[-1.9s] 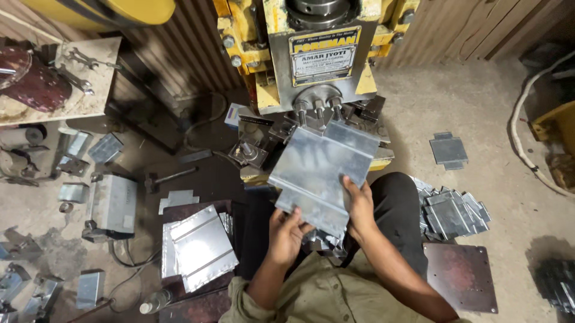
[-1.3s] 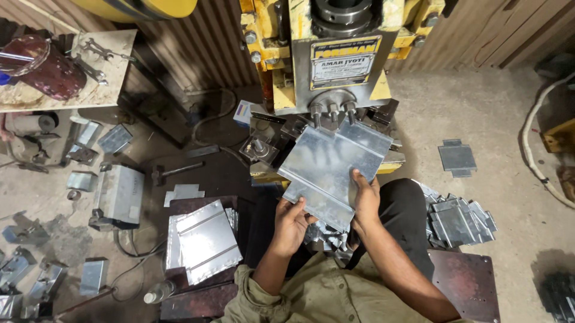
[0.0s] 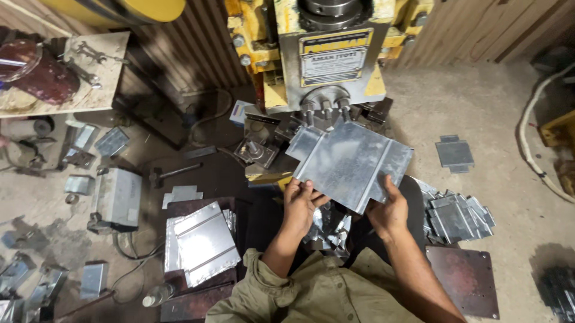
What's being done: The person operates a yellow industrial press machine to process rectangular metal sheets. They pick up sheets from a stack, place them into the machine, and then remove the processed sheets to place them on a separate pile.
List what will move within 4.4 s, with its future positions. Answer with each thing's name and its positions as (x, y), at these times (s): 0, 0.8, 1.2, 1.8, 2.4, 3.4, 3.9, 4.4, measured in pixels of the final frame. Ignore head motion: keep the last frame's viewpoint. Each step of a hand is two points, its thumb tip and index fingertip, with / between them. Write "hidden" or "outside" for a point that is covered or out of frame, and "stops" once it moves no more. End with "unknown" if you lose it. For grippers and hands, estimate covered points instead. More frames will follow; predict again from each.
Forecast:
ribbed metal sheet: (350, 166) (346, 168) (326, 182) (325, 172) (324, 167) (502, 189) (470, 220) (470, 220)
left hand: (310, 181)/(311, 180) (274, 177)/(294, 174) (282, 204)/(283, 193) (299, 203)/(292, 185) (300, 197)/(292, 178) (291, 211)/(303, 208) (218, 237)/(204, 240) (220, 277)/(218, 278)
right hand: (389, 176)/(374, 170) (383, 184)/(374, 180) (403, 184)/(372, 182) (354, 171)/(350, 165) (355, 166)/(351, 161) (550, 217)/(531, 210) (469, 204)/(473, 199) (349, 201)/(347, 196)

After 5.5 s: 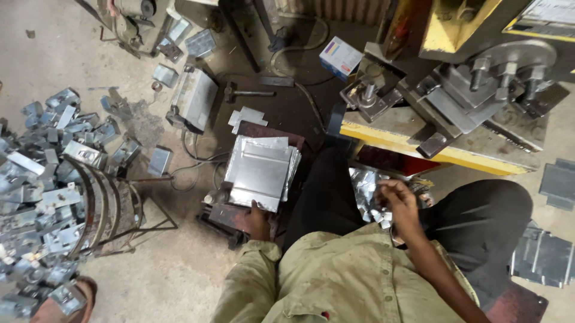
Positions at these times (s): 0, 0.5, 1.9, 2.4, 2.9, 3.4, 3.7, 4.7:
ribbed metal sheet: (261, 177) (272, 132) (436, 144) (438, 142) (454, 175) (462, 154) (467, 149) (429, 153)
left hand: (253, 198)/(256, 197) (256, 177)/(255, 183) (315, 139)/(333, 157) (314, 119)/(330, 126) (387, 161)/(388, 151) (403, 145)/(404, 140) (404, 140)/(406, 135) (374, 180)/(368, 159)
right hand: (385, 190)/(381, 185) (376, 197)/(366, 190) (462, 172)/(466, 159) (461, 172)/(464, 158) (556, 197)/(505, 180) (502, 181)/(499, 170) (509, 177)/(503, 166) (499, 186)/(472, 169)

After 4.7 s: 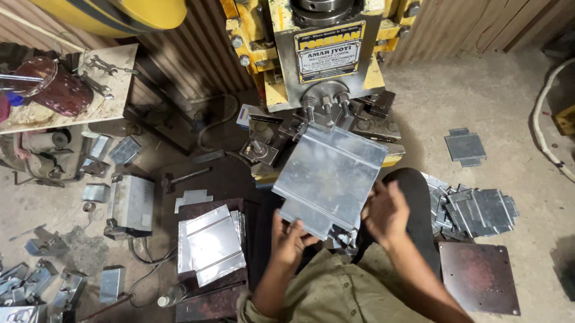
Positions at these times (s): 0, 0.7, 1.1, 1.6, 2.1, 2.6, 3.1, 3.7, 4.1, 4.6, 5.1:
ribbed metal sheet: (331, 179) (337, 166) (334, 183) (341, 176) (349, 167) (349, 162) (385, 178) (466, 216) stops
ribbed metal sheet with a small hole: (215, 245) (215, 245) (215, 245) (215, 245) (215, 245) (215, 245) (215, 245) (215, 245) (207, 254) (195, 219) (255, 205)
left hand: (298, 217)/(290, 201) (305, 201)/(298, 184) (263, 192)/(280, 182) (309, 198)/(304, 187) (319, 190)/(314, 182) (319, 185)/(315, 175) (317, 210)/(324, 206) (261, 216)/(260, 212) (209, 286)/(196, 298) (185, 241)/(178, 242) (203, 232)/(199, 220)
right hand: (386, 186)/(367, 179) (358, 173)/(362, 161) (362, 185)/(362, 172) (403, 181)/(376, 179) (393, 168)/(382, 165) (393, 164)/(381, 161) (436, 194)/(426, 190) (488, 212)/(475, 214) (383, 188)/(388, 182) (341, 211)/(337, 209) (311, 264)/(299, 245)

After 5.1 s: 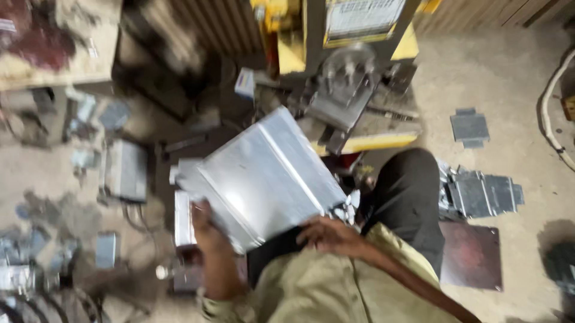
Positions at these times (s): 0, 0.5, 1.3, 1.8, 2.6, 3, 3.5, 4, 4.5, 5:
ribbed metal sheet with a small hole: (262, 179) (332, 168) (342, 147) (342, 147) (379, 170) (376, 167) (373, 168) (370, 154) (370, 149) (369, 148)
left hand: (206, 205)/(201, 192) (291, 199)/(291, 182) (261, 196)/(275, 182) (251, 178)/(268, 170) (318, 169)/(324, 164) (317, 166)/(321, 158) (322, 181)/(316, 164) (310, 163)/(315, 159) (311, 158)/(320, 159) (297, 155)/(313, 153)
right hand: (319, 242)/(307, 223) (359, 214)/(348, 207) (369, 167)/(360, 164) (366, 172)/(356, 168) (441, 195)/(423, 175) (404, 216)/(405, 191) (389, 219)/(391, 200) (390, 190)/(389, 179) (389, 186)/(386, 175) (388, 192)/(388, 178)

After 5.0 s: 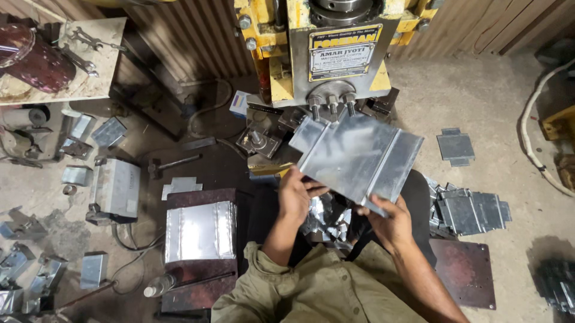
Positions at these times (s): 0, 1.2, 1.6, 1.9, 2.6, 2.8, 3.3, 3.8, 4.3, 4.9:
ribbed metal sheet with a small hole: (357, 160) (330, 172) (335, 165) (335, 163) (340, 194) (343, 174) (349, 159) (349, 158) (345, 161) (523, 183)
left hand: (290, 169)/(304, 167) (294, 204)/(293, 187) (299, 197)/(301, 180) (298, 194)/(301, 180) (287, 189)/(294, 181) (310, 200)/(302, 183) (311, 179)/(312, 172) (311, 178)/(312, 174) (311, 186)/(313, 181) (270, 203)/(276, 199)
right hand: (378, 201)/(377, 188) (354, 195)/(355, 183) (358, 180)/(356, 172) (359, 178)/(358, 171) (402, 192)/(376, 191) (425, 191)/(390, 181) (396, 175)/(380, 167) (399, 174)/(380, 168) (391, 188)/(381, 184) (500, 214)/(492, 208)

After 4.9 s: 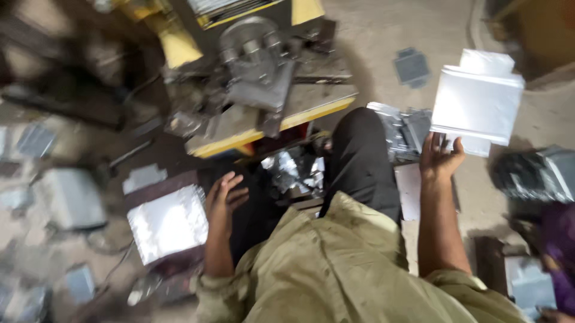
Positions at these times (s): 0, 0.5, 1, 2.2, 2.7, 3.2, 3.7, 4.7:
ribbed metal sheet with a small hole: (476, 103) (428, 150) stops
ribbed metal sheet: (168, 224) (168, 224) (168, 231) (166, 243) (208, 183) (297, 165) (274, 137) (294, 138)
left hand: (224, 184)/(232, 178) (178, 241)/(165, 258) (199, 218)/(168, 227) (170, 257)/(163, 259) (173, 216)/(160, 208) (248, 174)/(235, 153) (165, 213)/(165, 204) (251, 168)/(253, 154)
right hand: (457, 141)/(449, 135) (383, 144)/(384, 138) (304, 177)/(300, 170) (277, 202)/(272, 201) (304, 206)/(300, 177) (329, 179)/(328, 161) (307, 137)/(306, 125) (371, 126)/(337, 128)

